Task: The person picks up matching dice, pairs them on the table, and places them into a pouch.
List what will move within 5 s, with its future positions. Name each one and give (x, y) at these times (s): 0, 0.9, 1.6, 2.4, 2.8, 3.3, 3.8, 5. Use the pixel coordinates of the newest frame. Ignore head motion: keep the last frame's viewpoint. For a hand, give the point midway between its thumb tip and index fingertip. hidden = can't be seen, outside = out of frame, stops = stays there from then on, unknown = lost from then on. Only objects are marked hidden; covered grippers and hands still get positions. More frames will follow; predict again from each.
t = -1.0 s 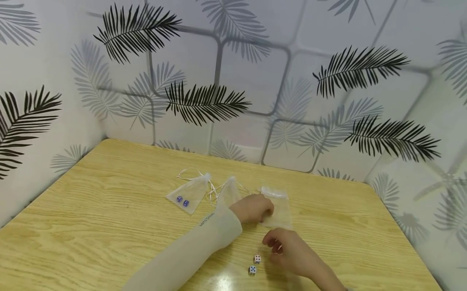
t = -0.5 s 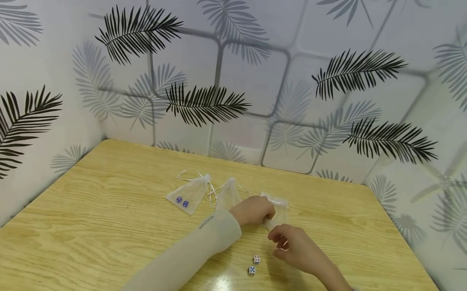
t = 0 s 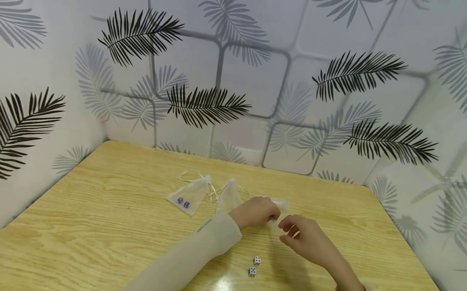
sheer white drawstring pouch: (277, 213) (272, 213) (264, 212) (257, 217) (256, 219) (258, 219) (259, 216) (256, 218)
left hand: (268, 213) (263, 211) (254, 211) (248, 216) (248, 218) (247, 216) (247, 213) (238, 186)
right hand: (276, 226) (283, 204) (274, 192) (264, 185) (261, 189) (264, 190) (268, 187) (262, 190)

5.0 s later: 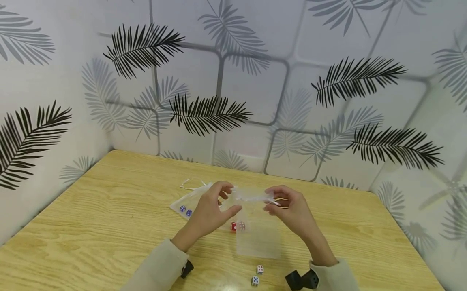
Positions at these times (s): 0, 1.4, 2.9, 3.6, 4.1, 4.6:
sheer white drawstring pouch: (258, 225) (249, 226) (249, 223) (250, 216) (250, 216) (251, 208)
left hand: (239, 193) (244, 203) (246, 203) (242, 202) (243, 204) (245, 200)
right hand: (264, 197) (258, 199) (255, 205) (255, 202) stops

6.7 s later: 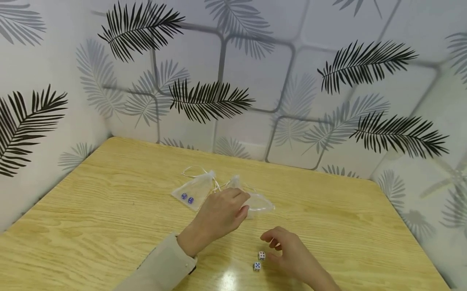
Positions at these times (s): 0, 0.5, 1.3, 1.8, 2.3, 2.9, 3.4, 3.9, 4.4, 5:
white die: (261, 255) (261, 255) (265, 250) (272, 223) (267, 205) (259, 203) (252, 209) hidden hidden hidden
right hand: (262, 238) (260, 246) (263, 242) (268, 218) (267, 202) (259, 200) (262, 199) (262, 199) (266, 219) (255, 244)

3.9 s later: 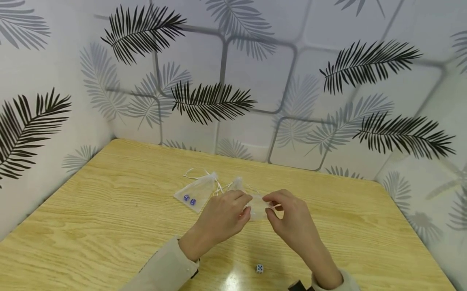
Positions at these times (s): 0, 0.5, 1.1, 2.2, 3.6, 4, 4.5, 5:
white die: (260, 268) (260, 268) (260, 268) (260, 266) (266, 211) (260, 206) (256, 216) (248, 212)
right hand: (264, 201) (269, 220) (257, 246) (258, 259) (264, 208) (258, 204) (257, 204) (258, 199)

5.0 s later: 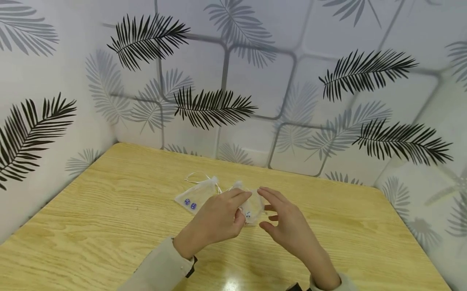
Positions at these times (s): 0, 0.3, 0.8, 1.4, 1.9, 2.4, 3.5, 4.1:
sheer white drawstring pouch: (252, 208) (252, 208) (252, 207) (251, 208) (250, 208) (253, 207) (286, 215) hidden
white die: (248, 215) (248, 214) (248, 216) (249, 216) (251, 219) (256, 216) (288, 228) hidden
left hand: (247, 198) (248, 197) (245, 192) (237, 190) (224, 186) (222, 182) (251, 183) unknown
right hand: (258, 202) (261, 198) (269, 193) (274, 195) (290, 195) (303, 193) (328, 194) unknown

